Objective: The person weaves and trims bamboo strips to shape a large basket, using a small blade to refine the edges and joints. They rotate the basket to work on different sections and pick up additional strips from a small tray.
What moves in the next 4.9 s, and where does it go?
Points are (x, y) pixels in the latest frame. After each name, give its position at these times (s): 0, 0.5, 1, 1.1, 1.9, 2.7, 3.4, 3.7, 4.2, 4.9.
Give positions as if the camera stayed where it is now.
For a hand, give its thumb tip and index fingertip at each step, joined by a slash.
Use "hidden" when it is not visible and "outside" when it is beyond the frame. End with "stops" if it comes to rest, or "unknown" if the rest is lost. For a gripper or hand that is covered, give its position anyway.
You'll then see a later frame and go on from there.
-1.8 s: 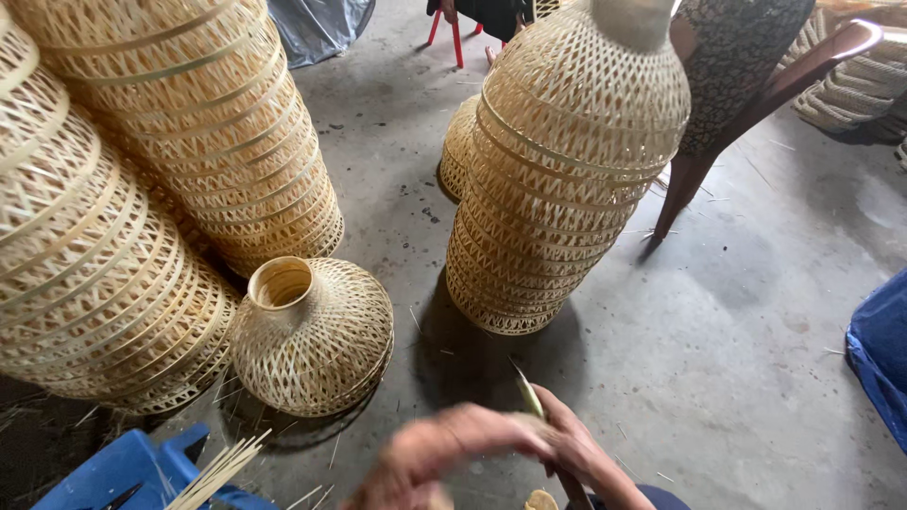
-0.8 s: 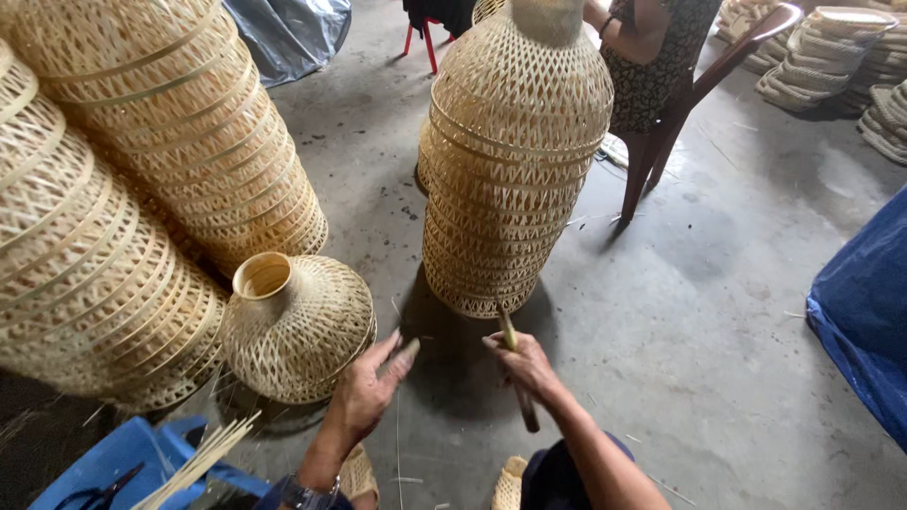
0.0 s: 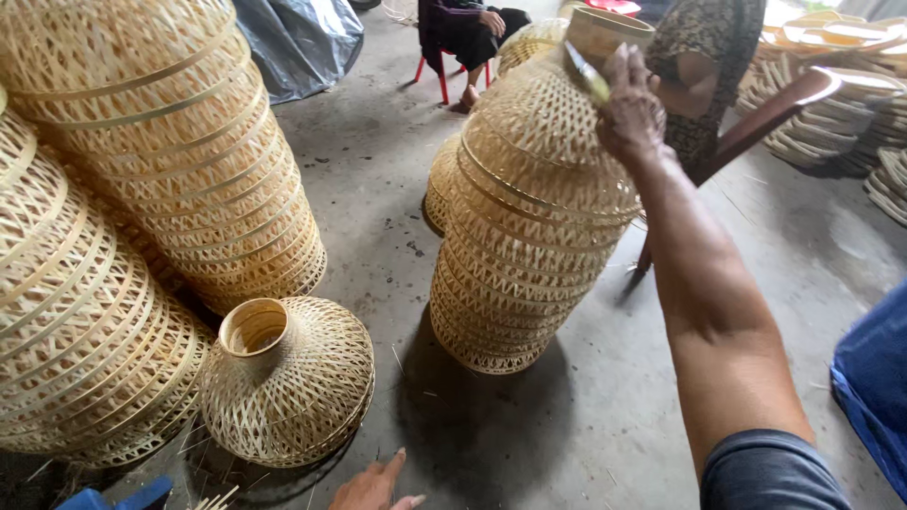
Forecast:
small knife with long wooden handle: (598, 88) (592, 43) outside outside (530, 327) outside outside outside outside outside
woven bamboo basket with narrow neck: (564, 113) (549, 125) (549, 76) (526, 79) (323, 374) (376, 480) (376, 501) (372, 493) (366, 509) (375, 506)
left hand: (418, 496)/(399, 451) (405, 504)/(405, 474) (410, 498)/(393, 447) (402, 469)/(380, 425) outside/(187, 509) outside outside outside outside outside
right hand: (595, 98)/(629, 45) (587, 68)/(614, 33) outside outside (486, 338)/(495, 353) outside/(591, 496) outside outside outside outside

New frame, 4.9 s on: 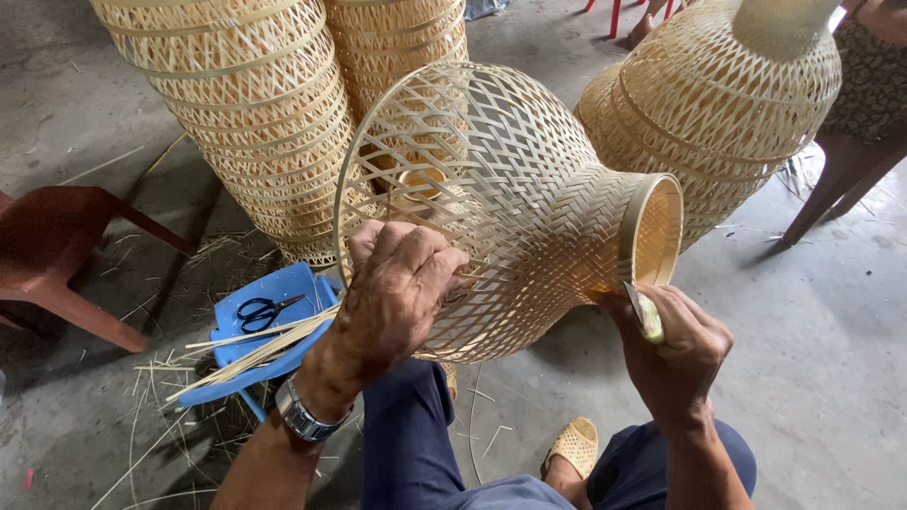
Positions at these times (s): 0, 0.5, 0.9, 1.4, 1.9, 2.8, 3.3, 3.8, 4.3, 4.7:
small knife with long wooden handle: (648, 317) (642, 306) (646, 252) (636, 248) (643, 247) (702, 238) (701, 244) (676, 271) (663, 270) (661, 271)
woven bamboo basket with narrow neck: (499, 215) (505, 205) (506, 181) (515, 161) (514, 174) (529, 167) (537, 173) (520, 176) (528, 202) (524, 211)
left hand: (460, 279)/(468, 255) (362, 229)/(356, 203) (396, 248)/(399, 242) (369, 194)/(397, 180) (396, 234)/(407, 235) (279, 166)/(375, 141) (277, 171)/(371, 147) (350, 182)/(396, 181) (372, 211)/(409, 215) (416, 203)/(410, 178)
right hand: (608, 296)/(631, 290) (612, 286)/(622, 279) (611, 239)/(615, 252) (602, 245)/(601, 247) (611, 235)/(603, 236) (660, 213)/(659, 236) (663, 217)/(663, 230) (631, 261)/(629, 261) (631, 261)/(628, 268) (623, 264)/(622, 266)

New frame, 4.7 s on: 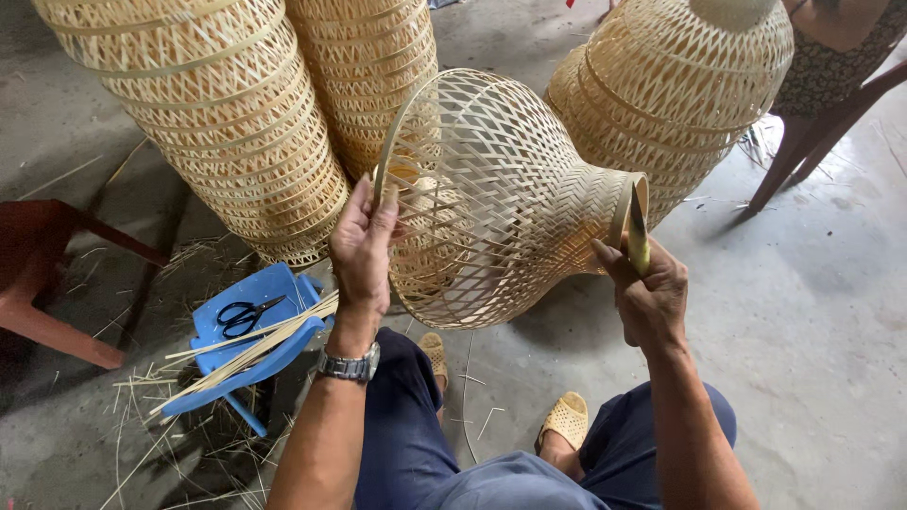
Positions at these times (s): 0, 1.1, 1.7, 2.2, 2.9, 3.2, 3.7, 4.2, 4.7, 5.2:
small knife with long wooden handle: (638, 251) (624, 261) (643, 272) (620, 296) (631, 271) (594, 284) (578, 246) (557, 248) (616, 193) (604, 219)
woven bamboo basket with narrow neck: (499, 201) (494, 179) (510, 177) (512, 176) (516, 177) (494, 191) (469, 158) (458, 170) (451, 232) (459, 205)
left hand: (388, 200)/(381, 175) (372, 242)/(380, 247) (395, 194)/(375, 167) (397, 217)/(395, 213) (388, 239)/(395, 220) (374, 225)/(399, 230) (378, 242)/(385, 249) (359, 232)/(383, 229) (352, 238)/(355, 222) (316, 244)/(359, 240)
right hand: (601, 247)/(600, 249) (587, 252)/(591, 259) (606, 267)/(607, 260) (590, 285)/(596, 278) (608, 267)/(601, 257) (579, 274)/(589, 264) (556, 240)/(556, 232) (551, 238)/(555, 231) (581, 195)/(581, 205) (571, 221)/(567, 213)

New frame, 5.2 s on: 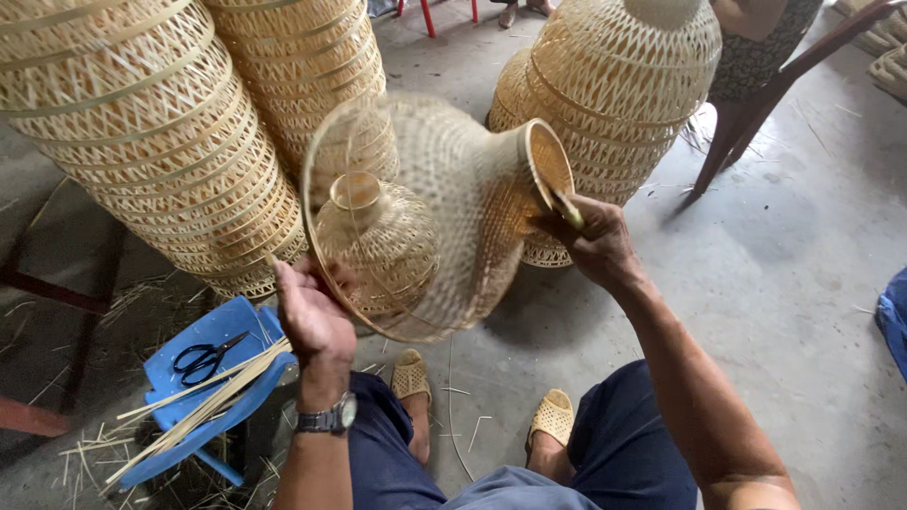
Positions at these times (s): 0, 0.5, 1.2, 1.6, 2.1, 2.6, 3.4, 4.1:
small knife with long wooden handle: (570, 213) (504, 189) (389, 173) (378, 188) (414, 196) outside outside outside
woven bamboo basket with narrow neck: (428, 215) (378, 178) (324, 189) (327, 205) (340, 211) stops
woven bamboo basket with narrow neck: (629, 54) (629, 54) (629, 54) (629, 54) (629, 54) (614, 46) (605, 36) (517, 14)
left hand: (277, 267)/(322, 257) (323, 256)/(324, 260) (381, 244)/(392, 241) (385, 244)/(393, 241) (380, 251)/(388, 245) (383, 260)/(392, 255) (415, 260)/(419, 257) (395, 237)/(405, 231)
right hand: (538, 218)/(533, 210) (488, 189)/(493, 176) (366, 169)/(370, 175) (355, 190)/(358, 194) (395, 186)/(398, 186) outside outside outside

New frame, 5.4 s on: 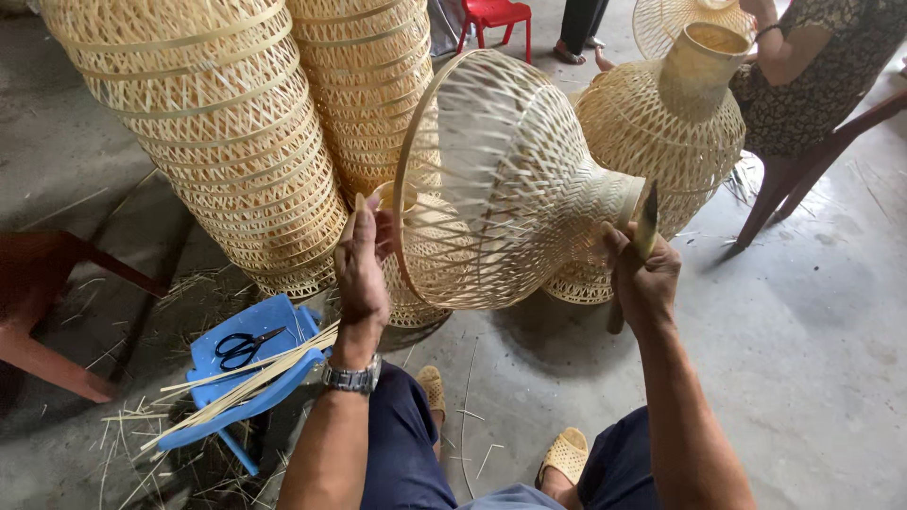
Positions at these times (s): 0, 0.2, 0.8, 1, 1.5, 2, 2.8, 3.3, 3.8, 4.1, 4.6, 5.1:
small knife with long wooden handle: (641, 244) (639, 246) (638, 249) (634, 254) (627, 258) (627, 251) (609, 231) (592, 233) (593, 233) (606, 235) (634, 266) (630, 305)
woven bamboo basket with narrow neck: (510, 184) (508, 190) (493, 264) (493, 290) (484, 305) (478, 301) (488, 308) (477, 323) (476, 323) (475, 308) (505, 273) (506, 258)
left hand: (357, 215)/(384, 195) (370, 209)/(398, 198) (374, 264)/(427, 256) (386, 284)/(429, 266) (386, 314)/(430, 289) (378, 315)/(418, 295) (384, 315)/(440, 273) (376, 314)/(406, 303) (375, 318)/(423, 290) (372, 321)/(410, 303) (452, 326)/(356, 272) (355, 282)/(376, 278)
right hand: (613, 230)/(605, 239) (607, 233)/(603, 238) (603, 249)/(602, 254) (602, 261)/(595, 255) (595, 269)/(591, 265) (593, 262)/(590, 259) (582, 242)/(591, 260) (568, 248)/(584, 263) (565, 245)/(579, 255) (572, 240)/(580, 249) (595, 254)/(609, 264) (599, 288)/(614, 282)

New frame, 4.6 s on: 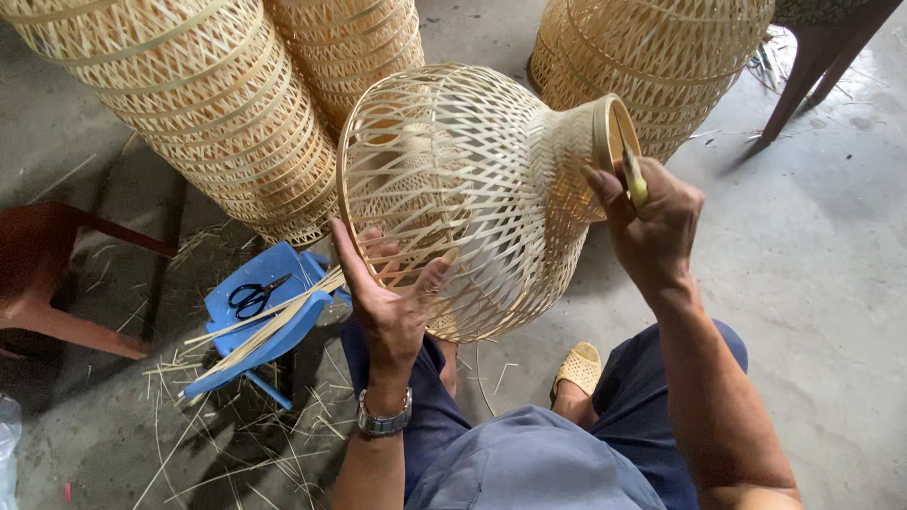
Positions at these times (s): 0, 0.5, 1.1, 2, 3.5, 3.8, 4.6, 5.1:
small knife with long wooden handle: (635, 181) (633, 226) (644, 182) (639, 197) (573, 285) (531, 328) stops
woven bamboo basket with narrow neck: (475, 195) (480, 183) (493, 178) (479, 214) (477, 289) (447, 295) (447, 298) (455, 294)
left hand: (441, 266)/(337, 220) (340, 232)/(364, 226) (361, 231)/(409, 204) (393, 261)/(437, 216) (417, 293)/(453, 256) (392, 335)/(427, 285) (398, 362)/(440, 299) (411, 365)/(439, 289)
right hand: (591, 173)/(608, 183) (599, 211)/(615, 203) (602, 186)/(600, 180) (597, 187)/(595, 198) (543, 304)/(542, 286) (489, 352)/(499, 321) (485, 353)/(497, 322) (487, 365)/(487, 317)

